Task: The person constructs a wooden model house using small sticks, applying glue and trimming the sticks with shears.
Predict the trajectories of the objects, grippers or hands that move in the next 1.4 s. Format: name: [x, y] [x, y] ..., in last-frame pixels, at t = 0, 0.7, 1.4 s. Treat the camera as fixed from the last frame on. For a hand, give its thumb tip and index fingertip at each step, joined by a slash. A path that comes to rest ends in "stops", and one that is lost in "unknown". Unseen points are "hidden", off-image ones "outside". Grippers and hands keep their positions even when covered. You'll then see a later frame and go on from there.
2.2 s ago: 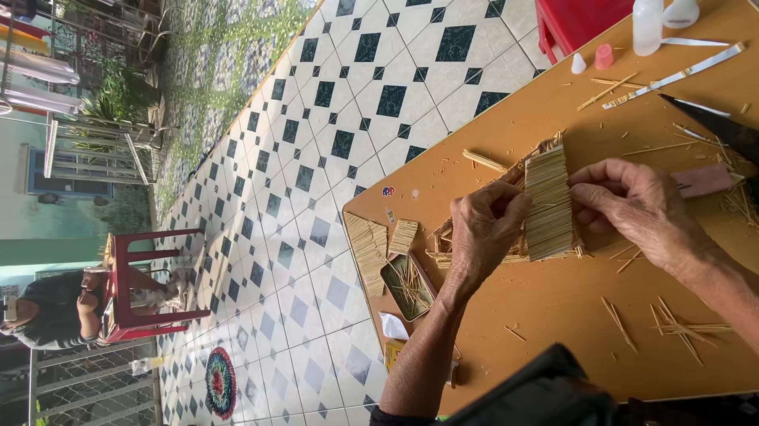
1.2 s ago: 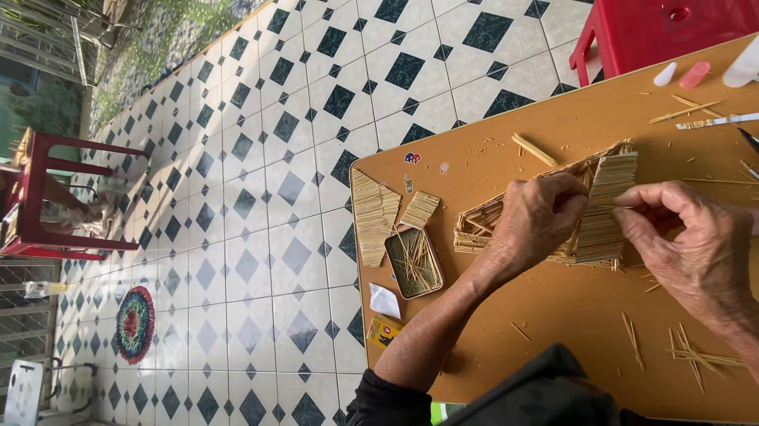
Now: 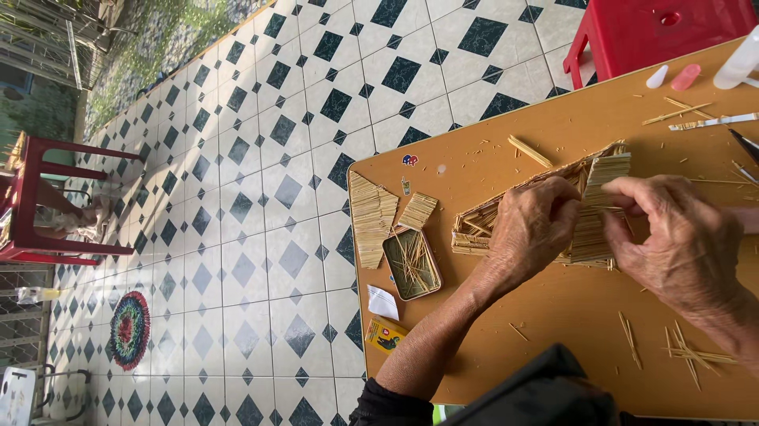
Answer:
right hand: [616, 203]/[608, 192] [596, 191]/[606, 213] [584, 191]/[609, 214]

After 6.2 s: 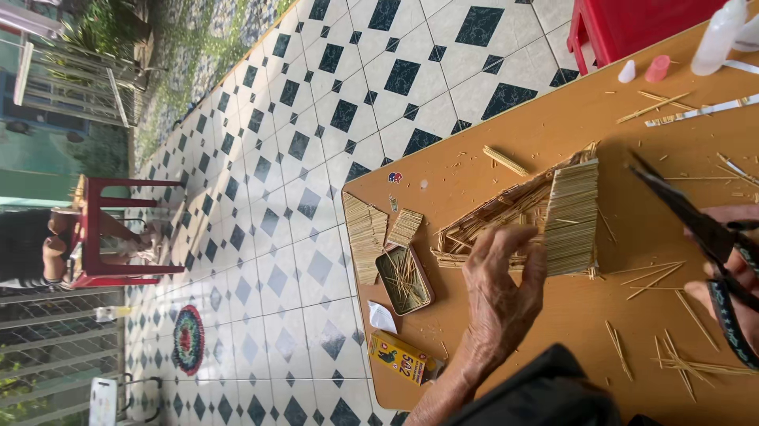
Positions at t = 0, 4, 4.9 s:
large black shears: [709, 234] [647, 184] [686, 190]
left hand: [534, 245]/[535, 234] [501, 266]/[504, 249] [538, 205]/[546, 199]
right hand: [691, 282]/[713, 280] [644, 223]/[655, 218] [638, 242]/[659, 215]

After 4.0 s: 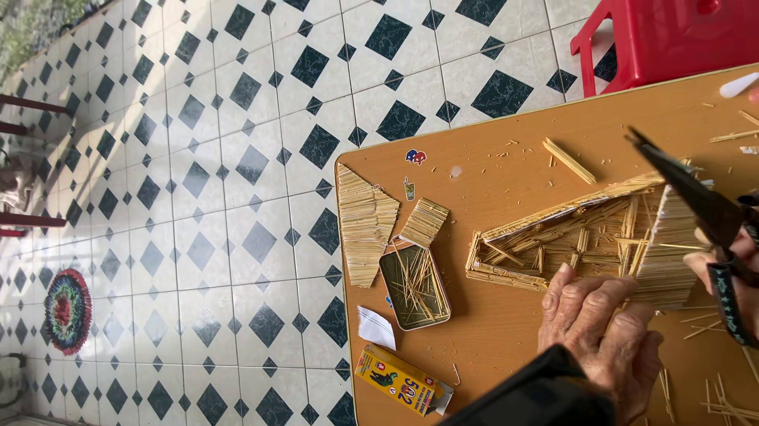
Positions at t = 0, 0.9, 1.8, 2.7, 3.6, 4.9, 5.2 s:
large black shears: [719, 220] outside outside outside outside [706, 317] [701, 307]
left hand: [652, 327]/[650, 301] [678, 242]/[675, 232] [684, 241]/[669, 245] [674, 248]/[669, 252] [629, 253]/[671, 250] [627, 252]/[661, 239] [620, 253]/[647, 255]
right hand: [700, 260]/[728, 260] outside [748, 309]/outside [752, 311]/outside [758, 385]/outside [667, 362]/outside [671, 344]/outside

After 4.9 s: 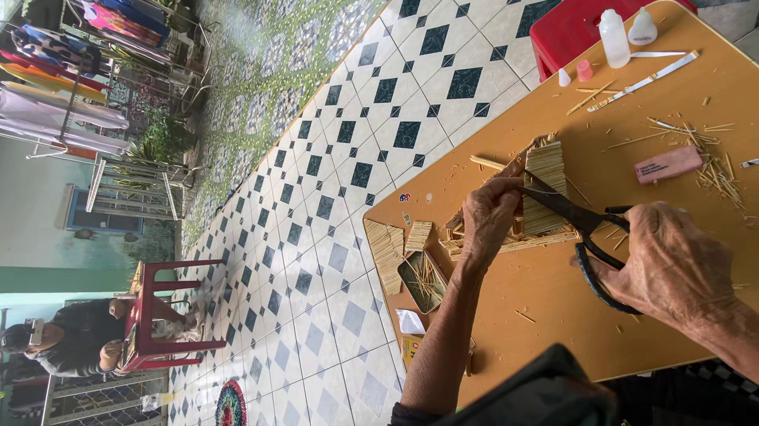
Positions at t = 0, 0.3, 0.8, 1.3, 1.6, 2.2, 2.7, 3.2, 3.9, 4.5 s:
large black shears: [584, 220] [576, 215] [570, 212] [591, 217] [620, 229] [643, 279] [720, 228] [656, 209] [642, 207] [634, 207]
left hand: [507, 197]/[526, 183] [507, 201]/[525, 196] [508, 206]/[528, 190] [506, 204]/[525, 182] [486, 202]/[495, 194] [574, 273]/[570, 268] [567, 299]/[546, 315] [538, 279]/[535, 287] [537, 237]/[523, 226] [534, 224]/[527, 228]
right hand: [574, 261]/[641, 231] [570, 247]/[632, 228] [558, 247]/[623, 226] [582, 260]/[636, 208] [605, 277]/[672, 213] [646, 311]/[698, 248] [706, 281]/[748, 245] [649, 249]/[684, 245] [634, 252]/[659, 233] [626, 247]/[658, 234]

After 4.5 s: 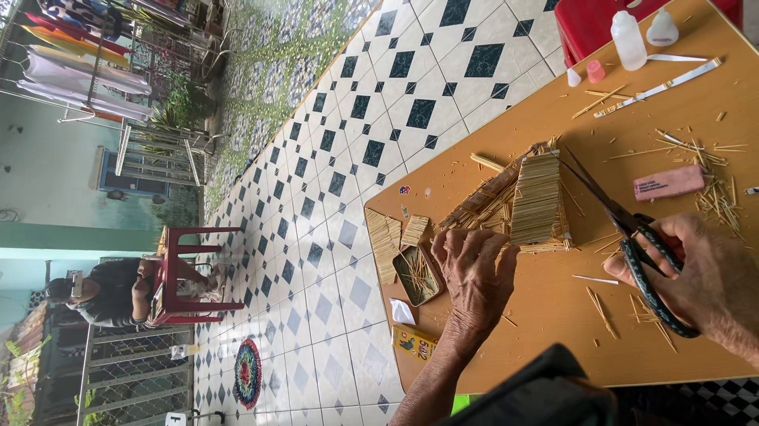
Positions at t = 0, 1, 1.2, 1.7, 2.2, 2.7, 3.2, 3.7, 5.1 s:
large black shears: [626, 222] [646, 224] [626, 232] [585, 232] [565, 221] [562, 220] [559, 220] stops
left hand: [515, 238]/[508, 241] [510, 194]/[519, 194] [512, 195]/[518, 195] [505, 209]/[518, 197] [506, 211]/[514, 208] [509, 210]/[513, 208] [509, 208]/[516, 208] [512, 209]/[517, 211] [512, 208]/[515, 205]
right hand: [611, 263]/[648, 252] [635, 269]/[672, 213] [628, 266]/[670, 213] [583, 272]/[627, 216] [559, 251]/[613, 215] [554, 245]/[607, 220] [555, 244]/[614, 227] [553, 240]/[607, 220] [545, 238]/[601, 225]

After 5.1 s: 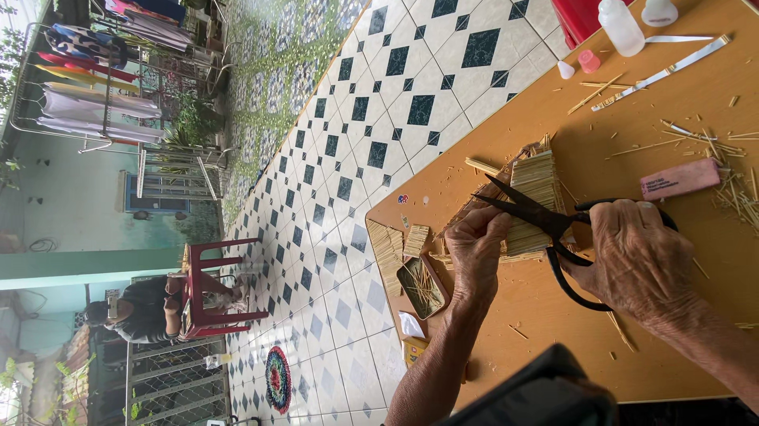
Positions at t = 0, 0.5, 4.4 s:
large black shears: [554, 225] [553, 223] outside
left hand: [507, 217]/[510, 215] [504, 213]/[508, 205] [499, 266]/[490, 256]
right hand: [545, 248]/[604, 231] [546, 246]/[605, 233] outside

